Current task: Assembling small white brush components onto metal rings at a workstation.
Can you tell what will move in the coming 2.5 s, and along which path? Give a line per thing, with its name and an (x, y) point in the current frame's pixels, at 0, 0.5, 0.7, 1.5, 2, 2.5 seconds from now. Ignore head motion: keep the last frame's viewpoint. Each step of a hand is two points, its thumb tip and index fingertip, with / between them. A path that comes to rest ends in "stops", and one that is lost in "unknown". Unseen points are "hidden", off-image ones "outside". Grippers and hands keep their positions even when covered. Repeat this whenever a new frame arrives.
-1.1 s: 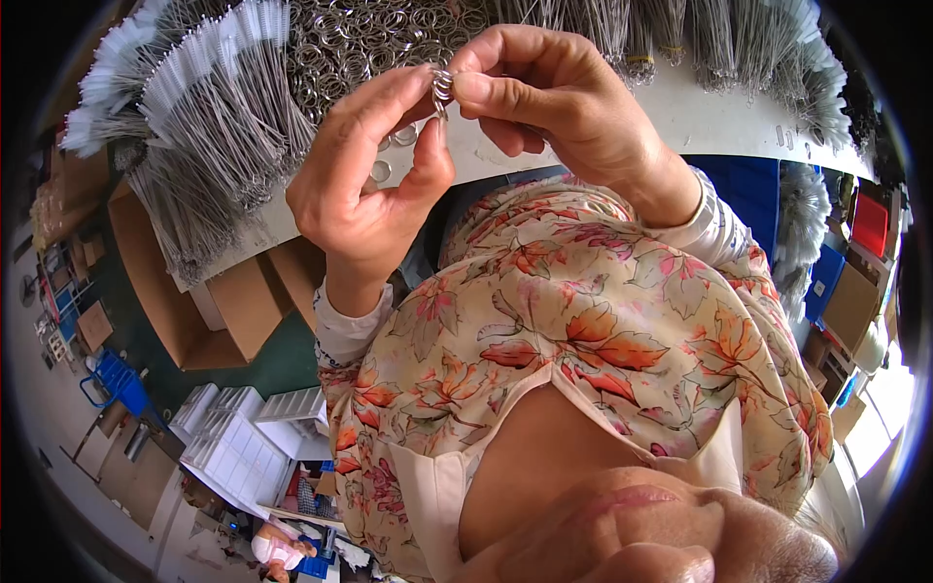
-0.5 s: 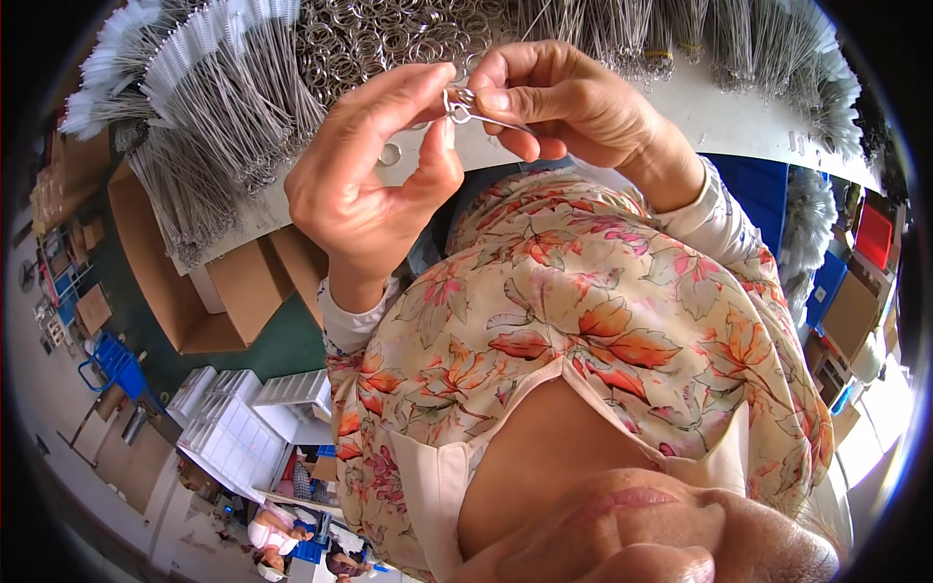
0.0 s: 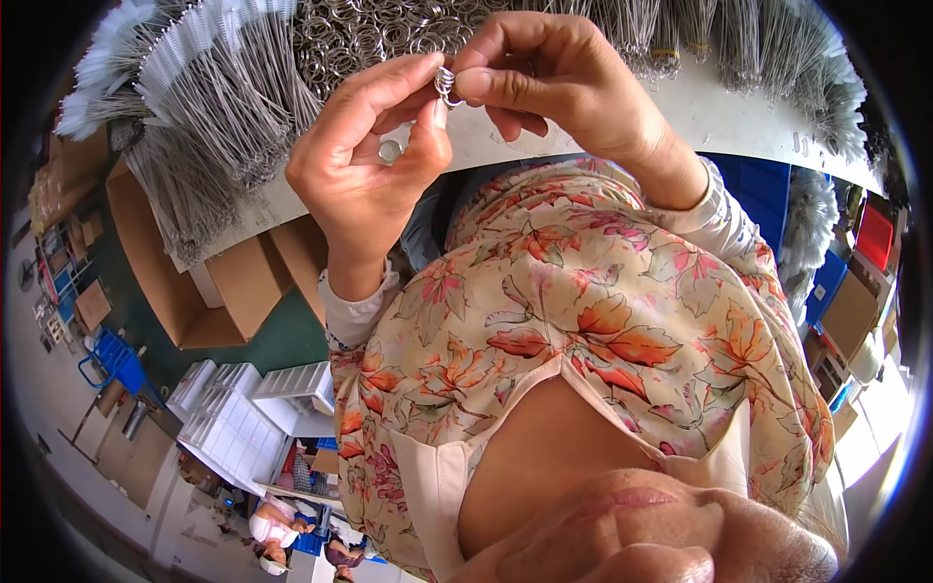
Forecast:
metal ring with a set of thin white-tipped wire brushes: (446, 87) (413, 100) (271, 125) (123, 198) hidden hidden
left hand: (435, 103)/(425, 59) (406, 106)/(407, 73) (262, 134)/(262, 121) (137, 196)/(143, 189) (185, 116)/(179, 121) (176, 120)/(173, 126)
right hand: (466, 87)/(459, 90) (453, 119)/(452, 122) (474, 120)/(463, 116) (600, 11)/(599, 1) outside unknown

